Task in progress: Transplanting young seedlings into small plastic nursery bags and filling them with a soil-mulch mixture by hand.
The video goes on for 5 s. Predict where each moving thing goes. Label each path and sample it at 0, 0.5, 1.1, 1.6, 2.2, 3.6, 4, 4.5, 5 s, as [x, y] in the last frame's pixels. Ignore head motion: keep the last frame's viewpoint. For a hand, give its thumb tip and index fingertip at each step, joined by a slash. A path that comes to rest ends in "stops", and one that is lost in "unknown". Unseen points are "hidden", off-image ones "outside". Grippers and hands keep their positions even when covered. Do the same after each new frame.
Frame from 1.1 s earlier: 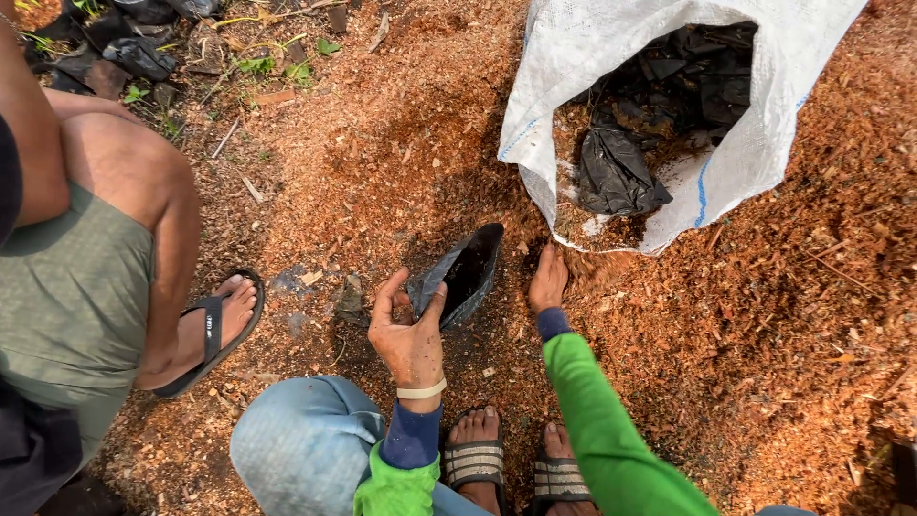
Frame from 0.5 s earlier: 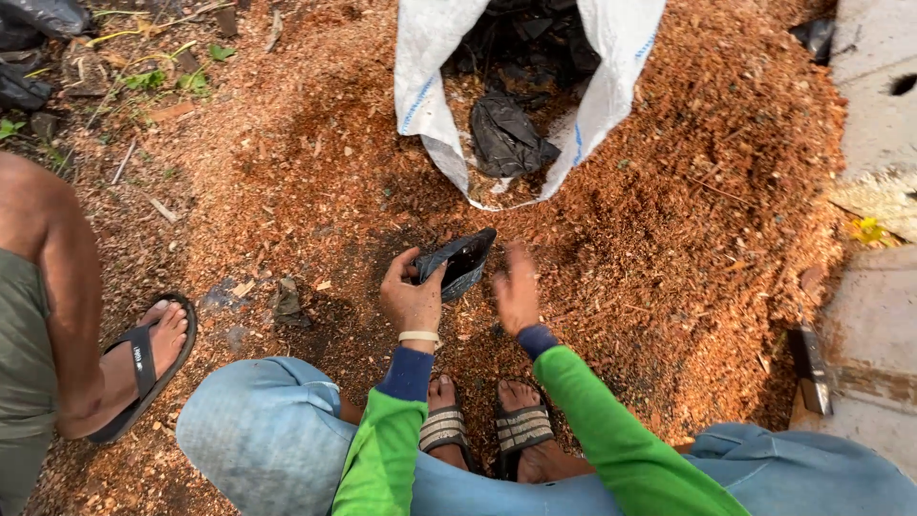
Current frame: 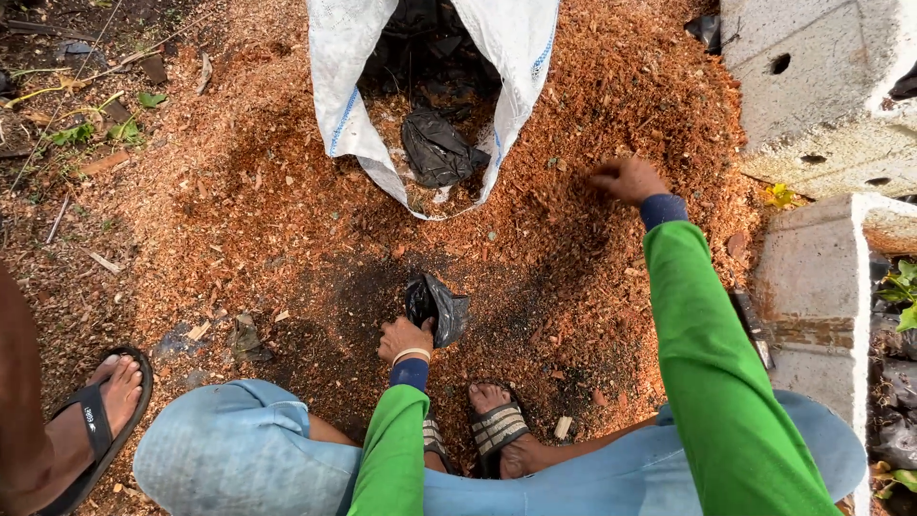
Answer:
small black plastic nursery bag: [437, 308] [456, 307] [476, 314] [465, 309] [469, 311] [472, 310] [483, 312] [464, 305] [472, 315]
left hand: [428, 322]/[406, 327] [435, 293]/[430, 293] [445, 301]/[444, 293] [455, 298]/[454, 290] [456, 331]/[440, 321] [457, 327]/[455, 320] [450, 306]/[453, 299] [437, 283]/[437, 293] [460, 286]/[459, 274]
right hand: [583, 199]/[589, 181] [565, 253]/[584, 234] [536, 284]/[539, 271] [465, 318]/[460, 289] [492, 295]/[488, 287] [463, 311]/[460, 312] [496, 329]/[486, 321] [490, 300]/[471, 297] [478, 311]/[476, 308]

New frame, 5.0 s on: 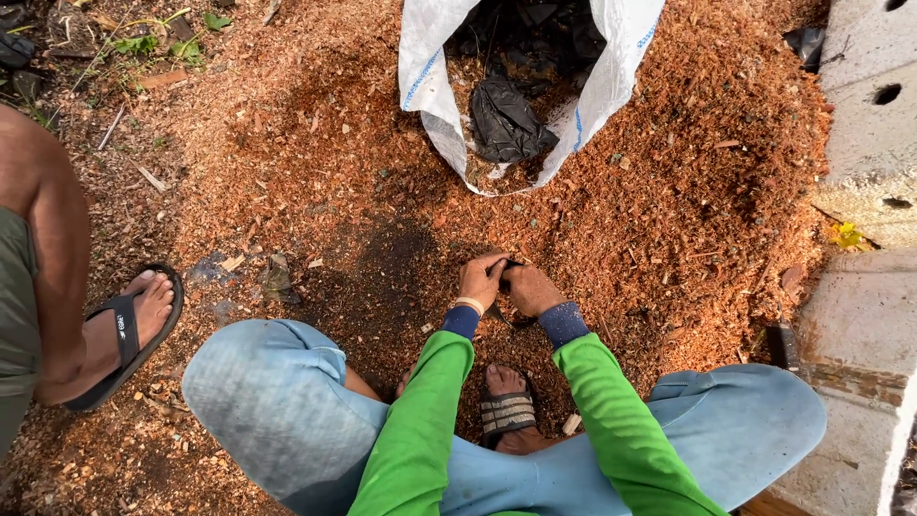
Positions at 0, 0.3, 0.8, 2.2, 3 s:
small black plastic nursery bag: [507, 292] [510, 280] [519, 286] [519, 279] [528, 282]
left hand: [502, 261]/[503, 249] [490, 281]/[477, 271] [531, 319]/[519, 306] [481, 271]/[493, 295] [509, 264]/[497, 252]
right hand: [512, 290]/[509, 287] [506, 280]/[508, 278] [514, 276]/[521, 266] [517, 288]/[503, 268] [562, 265]/[539, 257]

